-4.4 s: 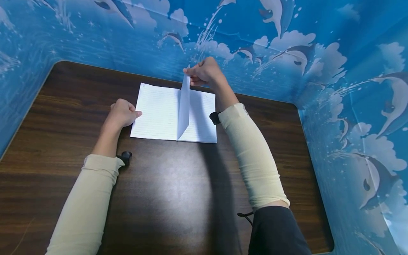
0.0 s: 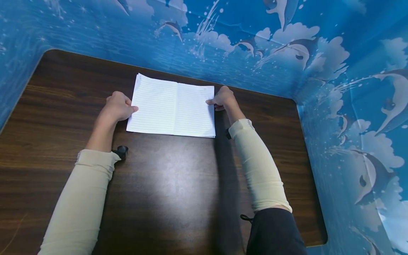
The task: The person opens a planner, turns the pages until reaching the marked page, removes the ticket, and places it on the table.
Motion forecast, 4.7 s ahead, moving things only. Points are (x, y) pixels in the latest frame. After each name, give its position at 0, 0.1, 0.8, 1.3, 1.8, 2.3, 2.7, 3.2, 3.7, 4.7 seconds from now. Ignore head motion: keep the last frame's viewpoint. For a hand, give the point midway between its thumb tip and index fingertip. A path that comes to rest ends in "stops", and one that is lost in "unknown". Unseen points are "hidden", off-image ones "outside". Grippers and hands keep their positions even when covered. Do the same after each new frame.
right hand: (206, 100) (206, 100) (206, 92) (197, 80) (173, 72) (148, 76) (136, 87) (135, 95) (132, 98) (157, 88)

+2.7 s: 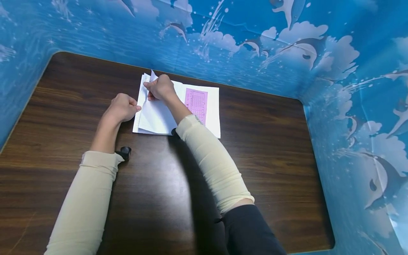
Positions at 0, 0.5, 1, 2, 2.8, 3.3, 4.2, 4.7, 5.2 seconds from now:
pink paper ticket: (196, 106) (196, 106) (196, 106) (196, 106) (196, 112) (198, 112) (201, 115) (200, 115) (203, 112)
right hand: (141, 88) (140, 95) (137, 98) (162, 88) (201, 96) (200, 98) (200, 100) (199, 100) (202, 95)

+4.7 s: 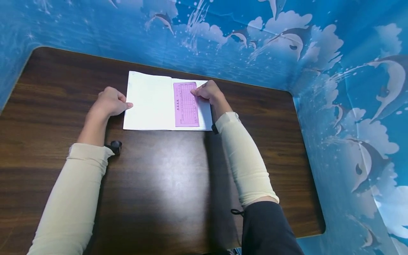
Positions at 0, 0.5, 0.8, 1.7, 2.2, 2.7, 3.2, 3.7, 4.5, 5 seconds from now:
lined notebook with green cover: (169, 103) (170, 102) (170, 103) (170, 103) (170, 103) (171, 102) (170, 102) (168, 101) (179, 101) hidden
pink paper ticket: (186, 105) (188, 101) (199, 96) (235, 113) (233, 111) (238, 105) stops
left hand: (124, 108) (124, 107) (124, 107) (124, 106) (124, 106) (125, 106) (124, 106) (119, 104) (157, 80) unknown
right hand: (189, 94) (192, 88) (203, 83) (238, 104) (238, 102) (216, 91) (204, 96) (202, 96) (200, 95) unknown

